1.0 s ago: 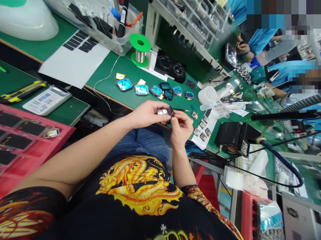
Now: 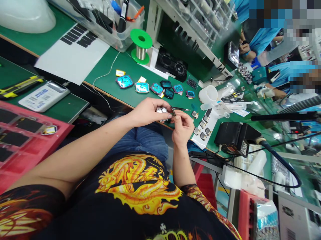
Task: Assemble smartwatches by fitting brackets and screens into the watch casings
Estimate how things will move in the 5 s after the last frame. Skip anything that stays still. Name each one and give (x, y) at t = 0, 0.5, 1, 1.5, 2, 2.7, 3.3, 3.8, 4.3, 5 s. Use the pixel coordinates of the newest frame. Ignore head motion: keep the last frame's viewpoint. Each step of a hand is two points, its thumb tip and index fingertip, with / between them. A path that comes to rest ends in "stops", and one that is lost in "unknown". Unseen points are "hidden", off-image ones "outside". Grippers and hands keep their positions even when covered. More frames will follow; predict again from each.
black watch screen: (173, 112) (175, 110) (179, 110) (175, 111) (178, 114) (171, 110) stops
left hand: (173, 118)/(171, 114) (171, 120)/(172, 113) (170, 118)/(172, 106) (169, 119)/(172, 106) (169, 122)/(172, 107) (170, 120)/(173, 105) (170, 120)/(172, 106) (170, 119)/(172, 104) stops
right hand: (175, 115)/(174, 115) (178, 113)/(177, 114) (183, 113)/(181, 113) (179, 113)/(177, 114) (181, 117)/(180, 116) (174, 115)/(176, 115) (173, 114)/(174, 115) stops

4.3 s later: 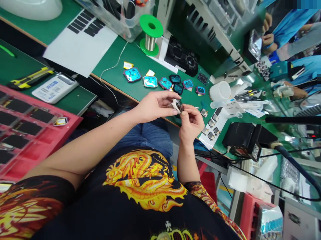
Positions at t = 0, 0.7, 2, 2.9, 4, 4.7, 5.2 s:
left hand: (178, 116)/(181, 100) (177, 116)/(180, 100) (176, 118)/(180, 101) (176, 119)/(180, 102) (176, 120)/(180, 103) (175, 119)/(178, 102) (174, 122)/(182, 104)
right hand: (182, 110)/(184, 111) (181, 110)/(183, 111) (179, 113)/(181, 113) (179, 114)/(179, 114) (177, 115)/(177, 112) (183, 116)/(185, 107) (185, 112)/(180, 110)

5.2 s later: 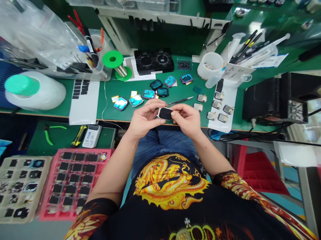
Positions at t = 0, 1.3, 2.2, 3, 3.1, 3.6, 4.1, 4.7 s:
silver watch casing: (165, 114) (167, 115) (166, 112) (168, 107) (167, 107) (166, 110) stops
black watch screen: (166, 114) (166, 116) (166, 113) (168, 107) (167, 107) (166, 110) stops
left hand: (167, 125)/(164, 106) (166, 121)/(165, 108) (165, 115)/(165, 105) (166, 111)/(163, 105) (164, 110)/(164, 105) stops
right hand: (169, 113)/(169, 111) (170, 116)/(170, 113) (167, 115)/(170, 112) (171, 107)/(174, 106) (168, 108)/(172, 105) (168, 109)/(169, 108) (169, 110)/(169, 109) (169, 108)/(171, 112)

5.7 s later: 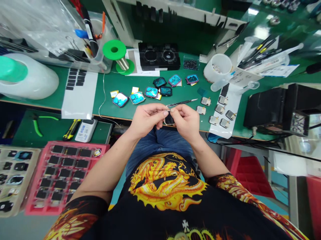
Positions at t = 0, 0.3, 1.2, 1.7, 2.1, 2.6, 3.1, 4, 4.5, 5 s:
silver watch casing: (170, 118) (172, 115) (172, 109) (172, 109) (170, 112) (169, 111) (169, 111) (171, 115) stops
black watch screen: (170, 118) (172, 115) (172, 109) (172, 109) (170, 112) (169, 111) (169, 111) (171, 115) stops
left hand: (171, 114)/(171, 111) (166, 112)/(168, 104) (171, 116)/(171, 101) (166, 107)/(171, 104) (170, 113)/(169, 106) (172, 115)/(170, 106) (171, 115)/(171, 107) (170, 113)/(172, 109) stops
right hand: (170, 107)/(171, 115) (175, 106)/(174, 111) (174, 109)/(172, 106) (175, 107)/(173, 105) (171, 110)/(170, 107) (170, 111)/(170, 107) (171, 112)/(171, 108) (174, 110)/(172, 111) stops

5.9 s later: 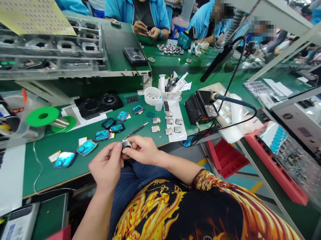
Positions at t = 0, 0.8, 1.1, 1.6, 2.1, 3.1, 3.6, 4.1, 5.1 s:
silver watch casing: (126, 146) (127, 154) (128, 152) (116, 148) (118, 146) (130, 139) (137, 133) stops
black watch screen: (126, 145) (127, 154) (128, 152) (115, 148) (118, 147) (130, 139) (137, 133) stops
black tweezers: (136, 130) (136, 130) (136, 130) (136, 130) (131, 133) (152, 124) (153, 123) (148, 124) (148, 125)
left hand: (121, 144)/(122, 144) (124, 149)/(124, 148) (123, 147)/(125, 146) (105, 144)/(112, 147) (110, 145)/(113, 144) (129, 137)/(129, 139) (134, 130)/(135, 135) (135, 134)/(135, 135) (139, 139)/(136, 134)
right hand: (122, 151)/(124, 143) (125, 146)/(128, 149) (126, 145)/(128, 147) (136, 135)/(131, 132) (137, 131)/(133, 132) (150, 124)/(149, 123) (149, 121)/(151, 122) (147, 121)/(150, 121) (145, 125)/(145, 125)

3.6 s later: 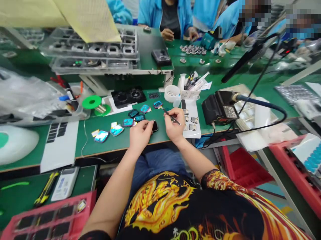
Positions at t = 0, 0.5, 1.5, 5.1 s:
silver watch casing: (154, 127) (153, 127) (155, 126) (160, 125)
black watch screen: (154, 127) (154, 127) (155, 127) (160, 124)
left hand: (153, 123)/(153, 128) (153, 126)/(153, 127) (156, 131)/(154, 126) (148, 145)/(150, 148)
right hand: (167, 115)/(169, 117) (165, 115)/(168, 116) (163, 118)/(163, 118) (143, 155)/(145, 159)

